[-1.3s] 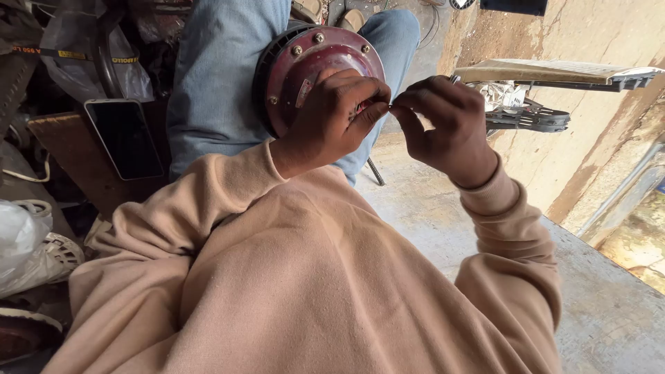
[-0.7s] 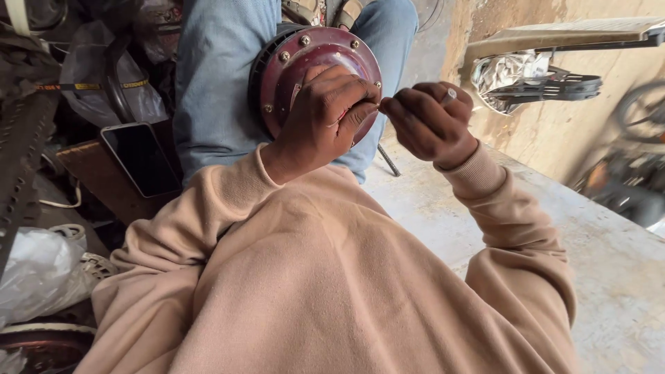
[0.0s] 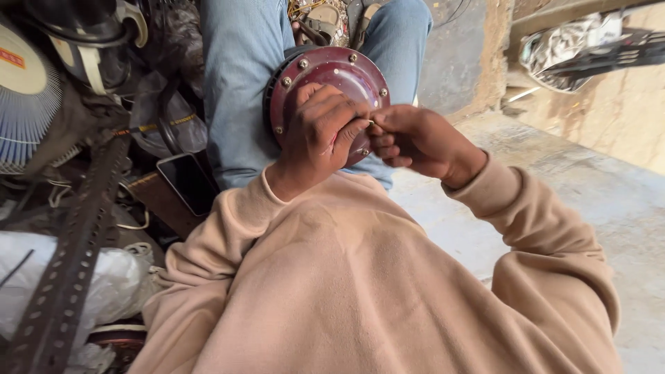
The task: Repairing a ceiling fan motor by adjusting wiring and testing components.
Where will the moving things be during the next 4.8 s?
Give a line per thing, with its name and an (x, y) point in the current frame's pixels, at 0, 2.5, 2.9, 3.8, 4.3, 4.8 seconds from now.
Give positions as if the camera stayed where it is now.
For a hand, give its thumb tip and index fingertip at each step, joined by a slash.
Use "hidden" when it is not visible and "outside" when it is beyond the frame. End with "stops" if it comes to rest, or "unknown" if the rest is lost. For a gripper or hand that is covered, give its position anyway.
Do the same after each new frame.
maroon ceiling fan motor with wires: (325, 99) (342, 97) (344, 98) (347, 103) (349, 104) (357, 97)
blue-handled screwdriver: hidden hidden (442, 100) (455, 97) (443, 124) (460, 138)
left hand: (369, 120)/(364, 114) (380, 107)/(384, 100) (390, 110)/(390, 108) (396, 117)/(397, 107) (385, 110)/(385, 97) (378, 98)/(367, 102)

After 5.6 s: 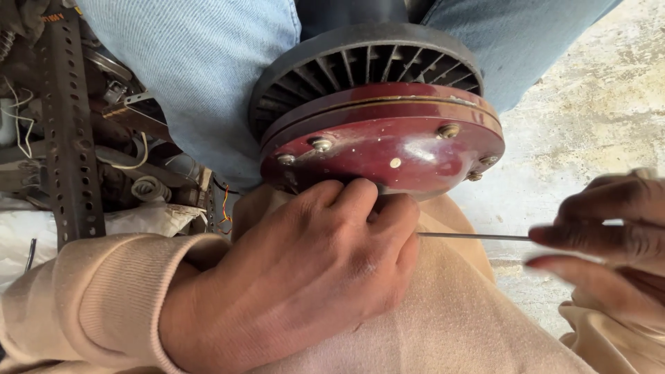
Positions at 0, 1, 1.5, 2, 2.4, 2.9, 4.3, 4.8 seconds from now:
maroon ceiling fan motor with wires: (378, 123) (377, 115) (377, 122) (379, 122) (384, 121) (399, 126) (396, 136) (404, 144)
blue-handled screwdriver: (525, 239) (541, 241) (530, 244) (514, 222) (518, 220) (510, 204) (486, 200) (511, 185)
left hand: (384, 243)/(358, 247) (348, 246)/(333, 254) (366, 243)/(347, 252) (377, 237)/(366, 237) (388, 233)/(394, 222) (393, 229)/(415, 220) (394, 235)/(407, 225) (411, 237)/(378, 215)
right hand: (541, 281)/(533, 252) (563, 273)/(553, 240) (544, 279)/(534, 240) (526, 240)/(525, 207) (522, 244)/(532, 213) (537, 220)/(539, 189) (507, 206)/(519, 188) (515, 201)/(539, 184)

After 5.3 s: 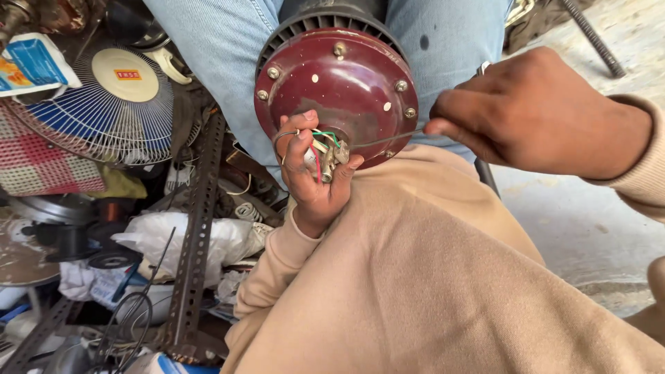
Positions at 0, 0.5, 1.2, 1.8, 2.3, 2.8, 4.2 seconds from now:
maroon ceiling fan motor with wires: (336, 89) (336, 89) (340, 89) (353, 90) (354, 79) (347, 75) (359, 86)
blue-handled screwdriver: (424, 130) (419, 131) (418, 139) (438, 132) (338, 113) (355, 103) (323, 167)
left hand: (362, 161)/(307, 132) (364, 164)/(315, 131) (363, 166)/(322, 133) (359, 176)/(299, 147) (354, 169)/(275, 140) (341, 181)/(268, 140) (301, 110)/(309, 104)
right hand: (441, 142)/(453, 119) (458, 139)/(427, 123) (448, 147)/(393, 144) (422, 164)/(420, 177) (335, 147)/(348, 145) (332, 127)/(341, 123) (331, 173)/(326, 160)

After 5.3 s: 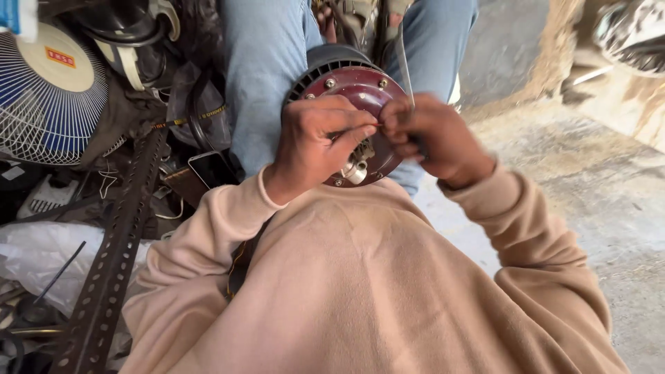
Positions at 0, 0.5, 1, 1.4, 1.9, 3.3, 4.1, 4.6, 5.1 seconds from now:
maroon ceiling fan motor with wires: (345, 116) (345, 116) (345, 116) (345, 116) (345, 116) (345, 116) (349, 104) (357, 108) (350, 115)
blue-handled screwdriver: (409, 91) (380, 130) (404, 145) (380, 142) (402, 109) (410, 121) (409, 159) (448, 125) (442, 114)
left hand: (371, 125)/(369, 116) (362, 131)/(358, 121) (358, 133)/(353, 125) (358, 136)/(354, 128) (360, 136)/(356, 127) (368, 142)/(372, 132) (369, 142)/(371, 128) (368, 123)/(378, 112) (380, 116)/(378, 116)
right hand: (391, 128)/(395, 128) (382, 122)/(388, 113) (384, 125)/(388, 135) (381, 128)/(384, 127) (398, 125)/(396, 134) (381, 133)/(389, 121) (386, 128)/(393, 128) (465, 127)/(451, 123) (457, 119)/(448, 113)

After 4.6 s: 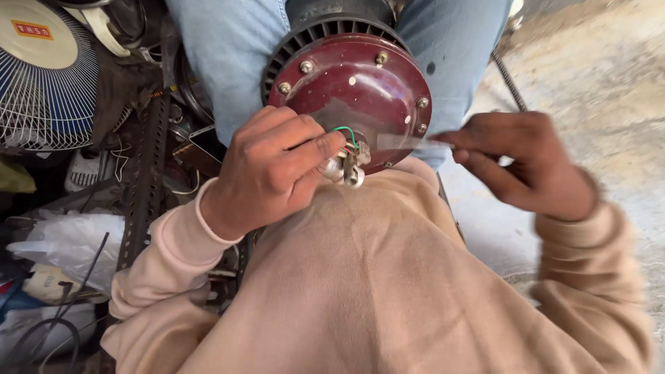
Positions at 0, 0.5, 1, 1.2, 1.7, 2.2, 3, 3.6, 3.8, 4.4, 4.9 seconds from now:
maroon ceiling fan motor with wires: (348, 93) (342, 99) (346, 97) (348, 96) (350, 91) (354, 90) (369, 85) (378, 71) (383, 70) (366, 79) (348, 87)
blue-handled screwdriver: (442, 146) (437, 129) (435, 123) (436, 128) (433, 106) (430, 87) (461, 104) (610, 140) (641, 145) (524, 111) (452, 113)
left hand: (330, 152)/(341, 141) (348, 140)/(347, 137) (345, 135)/(344, 134) (345, 134)/(345, 133) (348, 131)/(346, 128) (347, 131)/(347, 126) (350, 135)/(353, 123) (331, 115)/(333, 126) (331, 122)/(333, 132) (317, 129)/(319, 139) (326, 139)/(341, 137)
right hand: (463, 152)/(447, 142) (455, 138)/(444, 128) (450, 123)/(443, 116) (453, 130)/(442, 124) (444, 114)/(452, 103) (436, 107)/(435, 89) (472, 124)/(476, 92) (641, 165)/(645, 122) outside (540, 136)/(540, 87) (467, 107)/(484, 97)

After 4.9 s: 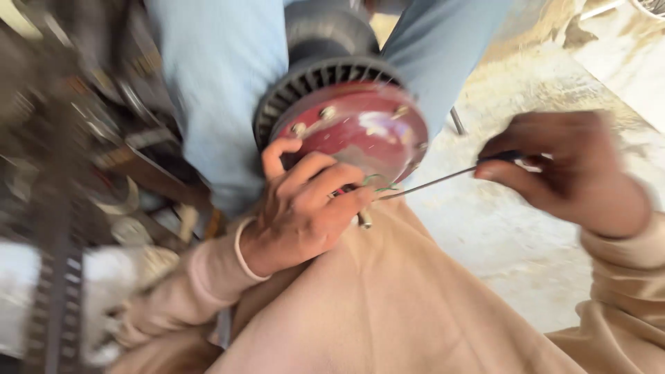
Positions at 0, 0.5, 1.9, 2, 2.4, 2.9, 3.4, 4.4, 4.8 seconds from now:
maroon ceiling fan motor with wires: (345, 130) (376, 164) (382, 170) (381, 170) stops
blue-handled screwdriver: (465, 171) (462, 179) (462, 177) (462, 178) (463, 184) (463, 189) (446, 177) (451, 178) (445, 173)
left hand: (352, 195)/(369, 195) (369, 207)/(373, 206) (372, 207)/(370, 205) (372, 207)/(370, 205) (372, 208)/(368, 206) stops
right hand: (480, 168)/(493, 159) (473, 188)/(476, 175) (474, 186)/(470, 167) (475, 187)/(471, 168) (476, 195)/(472, 174) (478, 201)/(475, 180) (460, 178)/(463, 160) (466, 190)/(465, 158) (459, 180)/(463, 158)

